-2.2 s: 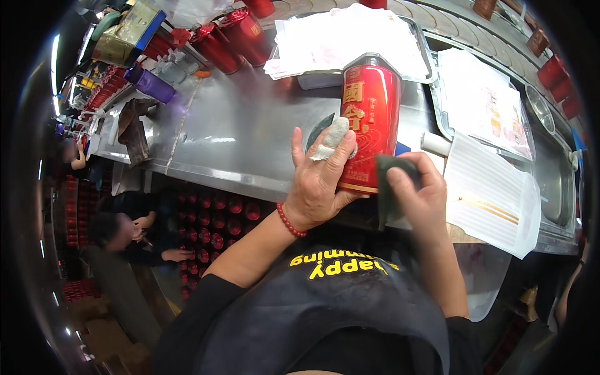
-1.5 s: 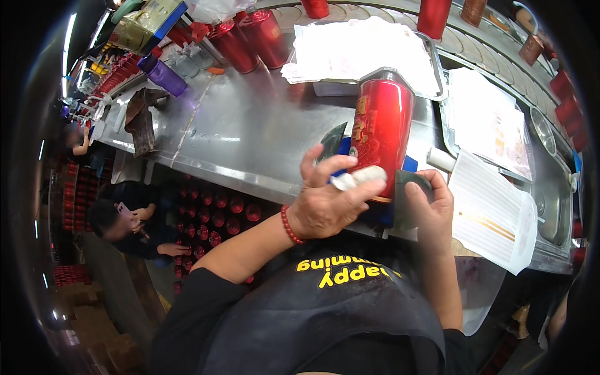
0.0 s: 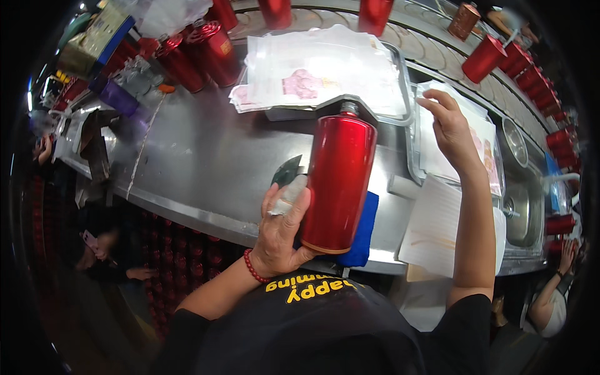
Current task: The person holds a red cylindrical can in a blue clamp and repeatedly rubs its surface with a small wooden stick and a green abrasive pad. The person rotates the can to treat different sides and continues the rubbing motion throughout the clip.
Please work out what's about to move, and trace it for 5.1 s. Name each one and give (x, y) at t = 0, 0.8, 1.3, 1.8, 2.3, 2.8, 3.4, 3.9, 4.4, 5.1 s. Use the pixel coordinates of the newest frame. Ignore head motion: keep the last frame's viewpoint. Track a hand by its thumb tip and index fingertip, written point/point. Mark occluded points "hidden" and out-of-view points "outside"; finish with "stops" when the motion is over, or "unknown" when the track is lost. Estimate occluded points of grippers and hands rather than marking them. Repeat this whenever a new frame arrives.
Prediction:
red metallic bottle with gold lettering: (338, 182) (350, 189) (348, 188) (346, 185) (340, 179) (333, 184) stops
clear decal with gold print: hidden hidden (405, 74) (391, 78) (403, 90) (339, 180) (342, 188) (340, 187) (340, 186) (338, 190)
left hand: (326, 251)/(308, 190) (331, 257)/(323, 201) (331, 255)/(322, 198) (333, 248)/(316, 186) (335, 244)/(311, 176) (310, 228)/(310, 164) (328, 215)/(333, 162) (334, 211)/(338, 154) (330, 207)/(336, 148) (326, 218)/(337, 153)
right hand: (438, 120)/(420, 103) (412, 70)/(406, 63) (406, 56)/(414, 56) (389, 67)/(394, 65) (441, 76)/(452, 81) (351, 138)/(363, 138) (355, 202)/(354, 166) (352, 201)/(352, 158) (351, 205)/(355, 161) (346, 217)/(357, 161)

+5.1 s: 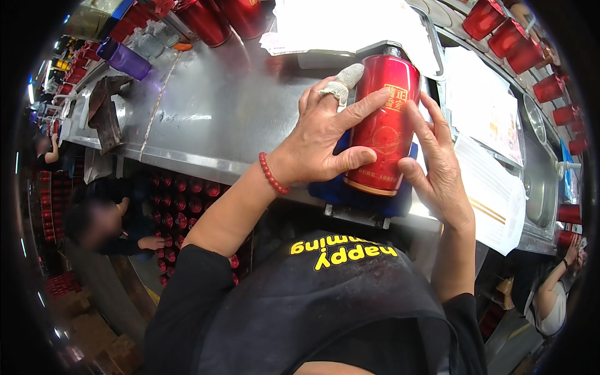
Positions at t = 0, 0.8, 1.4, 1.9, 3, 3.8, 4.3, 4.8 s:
dark green scraper pad: hidden hidden hidden hidden hidden hidden (415, 209) (389, 217)
left hand: (374, 162)/(384, 97) (365, 173)/(362, 94) (363, 120)/(353, 74) (376, 148)/(389, 101) (377, 160)/(388, 103) (379, 160)/(387, 106) (379, 165)/(389, 106) (380, 165)/(392, 107)
right hand: (393, 164)/(404, 106) (397, 165)/(409, 110) (394, 160)/(403, 110) (396, 164)/(405, 110) (399, 169)/(413, 120) (390, 163)/(401, 115) (428, 192)/(426, 164) (399, 198)/(398, 185)

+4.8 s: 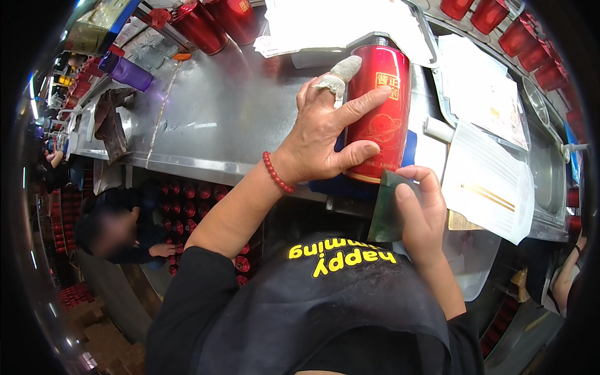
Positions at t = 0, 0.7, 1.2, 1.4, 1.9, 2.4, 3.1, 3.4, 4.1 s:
dark green scraper pad: (391, 206) (391, 206) hidden hidden hidden hidden (393, 203) (391, 204) (402, 197)
right hand: (399, 187)/(398, 173) (400, 187)/(396, 174) (391, 154)/(393, 112) (390, 154)/(392, 110) (386, 160)/(395, 109) (394, 157)/(402, 107) (396, 184)/(397, 180) (396, 185)/(397, 182) (399, 181)/(410, 175)

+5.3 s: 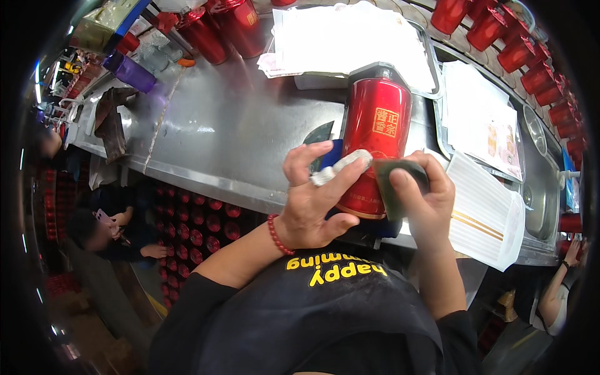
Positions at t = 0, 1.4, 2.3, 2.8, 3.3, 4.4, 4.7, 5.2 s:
dark green scraper pad: (397, 186) (421, 176) (401, 174) (404, 152) (409, 167) (426, 164) (387, 184) (362, 193)
worn mottled green scraper pad: (320, 135) (301, 148) (349, 166) (360, 142) (332, 150) (319, 138) stops
left hand: (359, 220)/(360, 163) (304, 137)/(291, 120) (345, 150)/(344, 129) (356, 128)/(356, 108) (326, 135)/(331, 118) (383, 239)/(400, 222) (352, 206)/(337, 152) (364, 203)/(350, 138)
right hand: (391, 173)/(395, 170) (423, 161)/(420, 158) (400, 162)/(404, 155) (403, 135)/(406, 130) (412, 154)/(406, 145) (420, 163)/(426, 151) (393, 188)/(394, 166) (377, 203)/(366, 193)

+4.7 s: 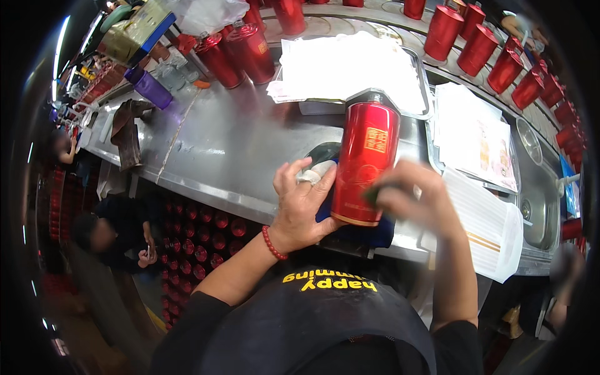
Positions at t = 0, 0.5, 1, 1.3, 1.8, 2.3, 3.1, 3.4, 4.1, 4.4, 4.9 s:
red metallic bottle with gold lettering: (367, 162) (366, 158) (373, 161) (377, 168) (191, 93) (173, 91) (168, 84) stops
plain red metallic bottle: hidden hidden hidden (333, 9) (333, 9) (333, 9) (432, 20) (400, 40) (361, 175) (367, 164) (362, 163)
dark green scraper pad: (375, 195) (352, 203) hidden hidden hidden hidden hidden hidden hidden hidden hidden
white cover paper sheet: (349, 67) (349, 67) (349, 67) (349, 67) (349, 67) (349, 67) (349, 67) (349, 67) (349, 67) (349, 67) (355, 80)
left hand: (347, 219)/(332, 169) (357, 215)/(342, 155) (342, 110)/(359, 112) (372, 93)/(379, 105) (154, 68)/(158, 70) (156, 67)/(152, 71) (176, 92)/(174, 75) (326, 70)/(322, 4) (362, 127)/(376, 137) (369, 143)/(348, 116) (333, 155)/(331, 136)
right hand: (381, 198)/(381, 178) (366, 212)/(355, 201) (428, 207)/(429, 174) (372, 229)/(401, 186) (363, 168)/(375, 125) (435, 57)/(423, 45) outside outside (403, 130)/(390, 126) (416, 111)/(411, 101) (381, 40)/(376, 36)

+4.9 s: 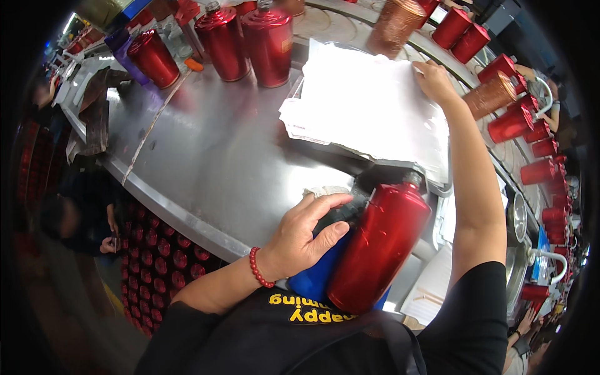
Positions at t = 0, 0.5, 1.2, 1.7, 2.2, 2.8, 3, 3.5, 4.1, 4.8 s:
plain red metallic bottle: (379, 247) (379, 247) (379, 247) (379, 247) (379, 247) (379, 247) (379, 247) (379, 247) (373, 243) (357, 234)
white cover paper sheet: (373, 105) (372, 106) (361, 94) (362, 94) (375, 101) (428, 78) (444, 74) (512, 285) hidden hidden
left hand: (348, 228)/(348, 196) (310, 152)/(318, 128) (318, 154)/(337, 146) (320, 157)/(339, 144) (318, 155)/(340, 145) (317, 155)/(341, 141) (313, 161)/(337, 138) (328, 235)/(337, 199) (329, 261)/(334, 211) (319, 252)/(318, 211)
right hand: (418, 73)/(413, 66) (364, 94)/(361, 90) (361, 144)/(361, 134) (354, 141)/(357, 132) (411, 96)/(409, 92) (442, 82)/(437, 83) (464, 70)/(457, 67) (508, 300)/(509, 284) (484, 307)/(491, 294) (492, 214)/(498, 219)

